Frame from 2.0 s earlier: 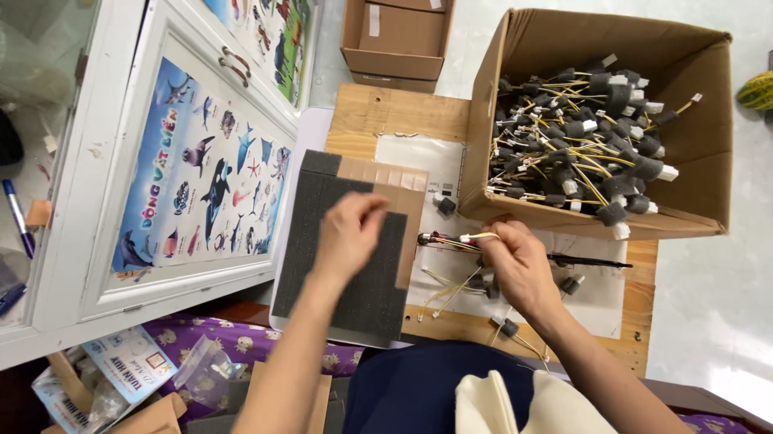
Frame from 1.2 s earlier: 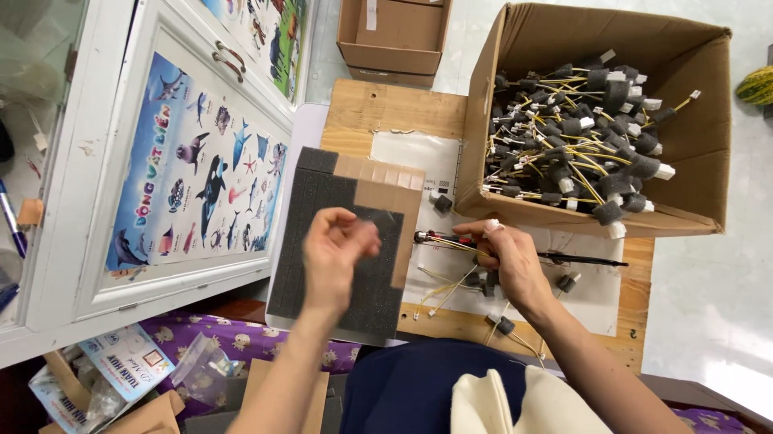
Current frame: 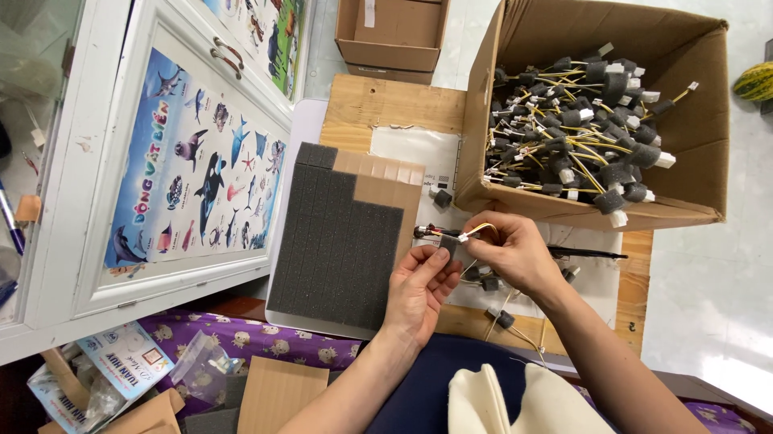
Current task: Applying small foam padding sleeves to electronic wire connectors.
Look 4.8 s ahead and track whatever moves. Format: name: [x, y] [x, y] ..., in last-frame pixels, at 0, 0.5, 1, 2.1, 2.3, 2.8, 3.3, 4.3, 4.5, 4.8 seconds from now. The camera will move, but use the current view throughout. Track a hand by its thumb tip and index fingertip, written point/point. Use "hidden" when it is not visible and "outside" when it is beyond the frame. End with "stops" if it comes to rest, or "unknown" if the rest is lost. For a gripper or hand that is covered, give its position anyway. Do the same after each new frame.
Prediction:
yellow-white wire connector: [489, 229] [487, 231] [485, 238] [474, 246] [476, 251] [533, 173] hidden hidden hidden hidden
small gray foam strip: [448, 245] [449, 250] [464, 242] [455, 241] [458, 252] [502, 163] hidden hidden hidden hidden
yellow-white wire connector: hidden hidden [516, 221] [504, 232] [500, 229] [709, 218] [471, 218] [465, 239] stops
left hand: [440, 253]/[437, 252] [441, 257]/[449, 278] [411, 213]/[465, 258] [452, 269]/[429, 180] [460, 267]/[448, 191] [503, 164]/[502, 148] [374, 136]/[378, 124] [324, 171]/[334, 138] [325, 171]/[333, 148] [324, 172]/[317, 149]
right hand: [470, 242]/[465, 238] [468, 248]/[465, 245] [486, 242]/[487, 239] [475, 243]/[475, 251] [477, 242]/[468, 250] [713, 191]/[717, 149] [465, 219]/[462, 211] [457, 245]/[450, 229] stops

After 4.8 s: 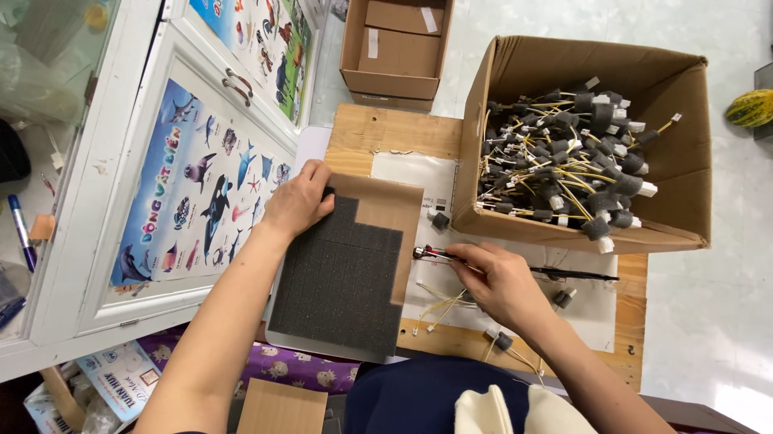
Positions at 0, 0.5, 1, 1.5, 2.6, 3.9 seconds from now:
yellow-white wire connector: [465, 259] [462, 259] [465, 258] [467, 257] [474, 277] [548, 92]
small gray foam strip: [327, 192] [346, 207] [444, 264] [444, 266] [452, 275] hidden
left hand: [330, 197]/[324, 174] [343, 222]/[341, 215] [433, 274]/[435, 275] [433, 273]/[434, 275] [455, 282]/[444, 229] [538, 142]/[530, 88]
right hand: [456, 267]/[449, 250] [455, 267]/[450, 251] [458, 264]/[455, 250] [462, 264]/[458, 251] [474, 283]/[475, 279] [496, 292]/[483, 273]

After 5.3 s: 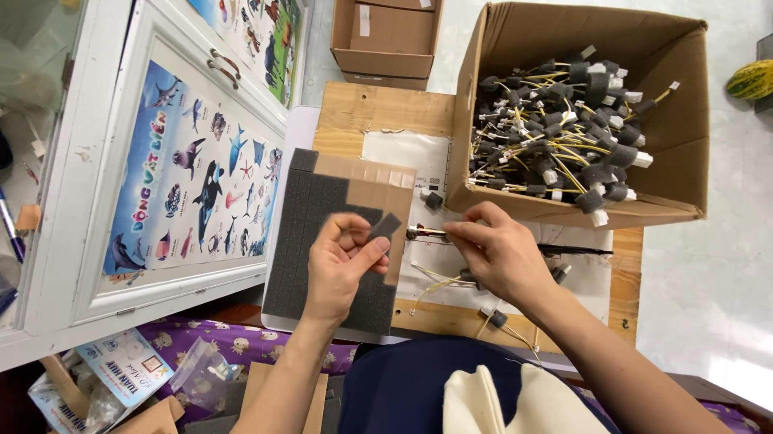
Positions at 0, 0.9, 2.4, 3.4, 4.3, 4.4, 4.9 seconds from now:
yellow-white wire connector: [457, 235] [454, 238] [464, 255] [467, 260] hidden hidden hidden
small gray foam strip: [384, 228] [428, 251] [441, 256] [451, 262] hidden hidden hidden
yellow-white wire connector: [437, 276] [437, 276] [437, 276] [437, 276] [437, 276] [437, 273] [452, 247]
left hand: [382, 239]/[372, 232] [419, 257]/[422, 253] [409, 226]/[446, 240] [443, 272]/[420, 187] [382, 257]/[381, 246] [380, 260]/[376, 243] [368, 228]/[356, 225]
right hand: [453, 238]/[448, 229] [447, 240]/[447, 234] [462, 262]/[458, 250] [470, 254]/[472, 257] [476, 249]/[461, 227] [444, 283]/[431, 273] [454, 254]/[451, 244]

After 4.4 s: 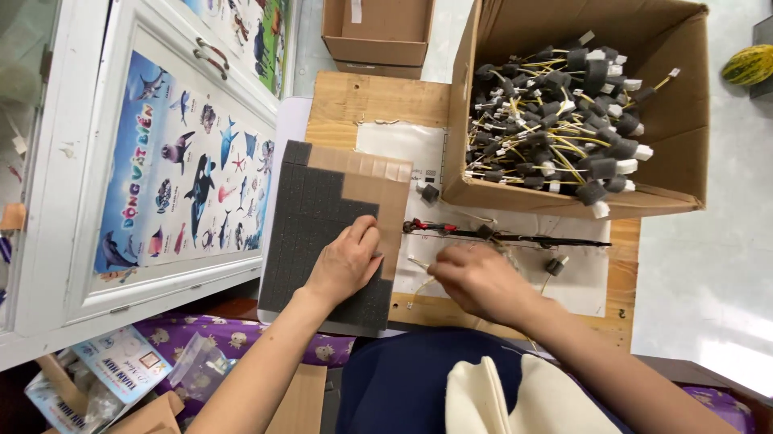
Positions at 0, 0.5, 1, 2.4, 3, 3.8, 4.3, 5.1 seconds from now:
yellow-white wire connector: [437, 271] [452, 246] [452, 227] [459, 255] [463, 257] hidden hidden hidden
small gray foam strip: [373, 231] [365, 218] [419, 245] [437, 254] [445, 260] hidden hidden hidden
left hand: [379, 257]/[375, 240] [366, 226]/[353, 223] [405, 255]/[405, 244] [444, 266]/[444, 229] [439, 276]/[423, 200] [380, 265]/[390, 236] [372, 273]/[379, 254] [373, 247]/[364, 241]
right hand: [445, 281]/[431, 271] [454, 252]/[451, 242] [447, 233]/[443, 217] [459, 257]/[459, 250] [462, 249]/[462, 258] [485, 212]/[475, 204] [457, 214]/[452, 219] [450, 231]/[468, 171]

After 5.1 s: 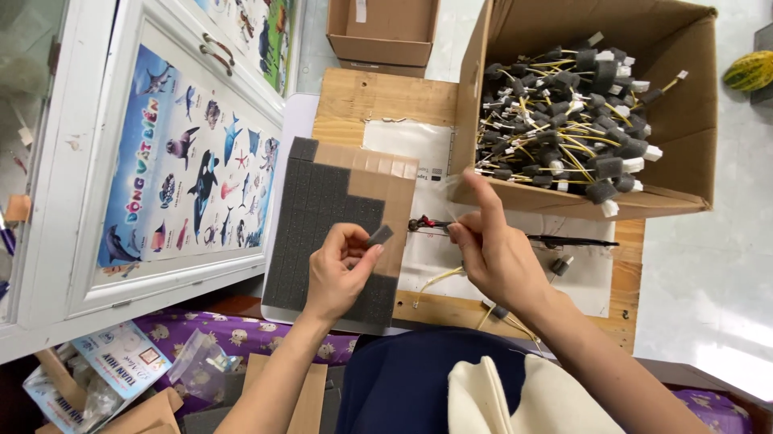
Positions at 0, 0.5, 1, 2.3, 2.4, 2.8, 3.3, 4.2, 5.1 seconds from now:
yellow-white wire connector: [454, 217] [441, 222] [458, 225] [466, 248] [466, 250] [465, 252] [473, 247] hidden hidden
small gray foam strip: [379, 236] [393, 243] [424, 249] [446, 254] [445, 253] [442, 247] hidden hidden hidden
yellow-white wire connector: hidden hidden hidden hidden hidden hidden hidden [467, 231] [529, 213]
left hand: [377, 246]/[368, 240] [388, 253]/[386, 244] [416, 256]/[416, 250] [429, 238]/[447, 237] [443, 259]/[446, 233] [403, 221]/[432, 204] [453, 260]/[446, 211] [439, 252]/[430, 238] [401, 238]/[404, 243]
right hand: [456, 230]/[475, 170] [434, 226]/[431, 220] [451, 229]/[449, 214] [464, 254]/[463, 243] [464, 253]/[461, 242] [469, 264]/[463, 251] [482, 241]/[476, 247] [459, 232]/[449, 226] [525, 189]/[517, 179]

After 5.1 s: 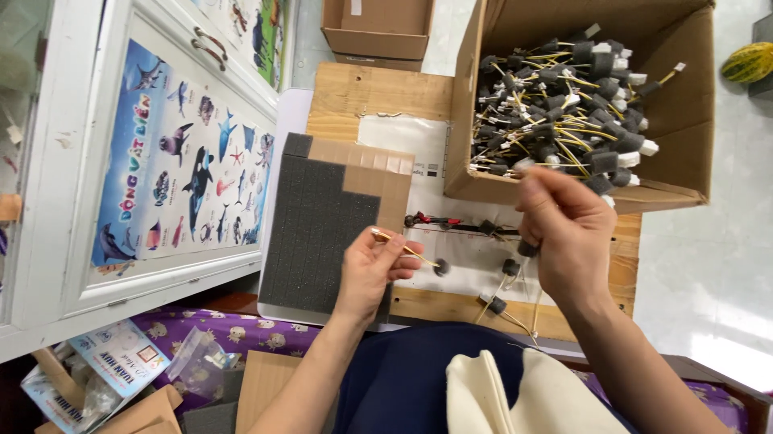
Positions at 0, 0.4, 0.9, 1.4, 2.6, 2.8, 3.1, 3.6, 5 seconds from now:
yellow-white wire connector: [529, 211] [452, 226] [454, 224] [454, 221] [453, 231] [456, 244] [456, 249] [460, 249] hidden
small gray foam strip: hidden hidden [365, 199] [401, 224] [436, 229] [436, 243] [434, 248] [441, 247] hidden
yellow-white wire connector: [411, 252] [435, 262] [434, 241] [434, 241] hidden hidden hidden hidden [430, 228]
left hand: [399, 236]/[403, 241] [418, 263]/[418, 246] [375, 227]/[376, 205] [392, 228]/[385, 224] [392, 218]/[451, 231] [374, 210]/[440, 231] [443, 256]/[437, 216] [425, 255]/[424, 197] [401, 217]/[402, 218]
right hand: [525, 187]/[517, 177] [434, 227]/[430, 219] [450, 230]/[437, 209] [454, 227]/[449, 211] [459, 234]/[458, 224] [461, 253]/[458, 241] [459, 254]/[457, 243] [465, 258]/[466, 254] [436, 230]/[437, 222]

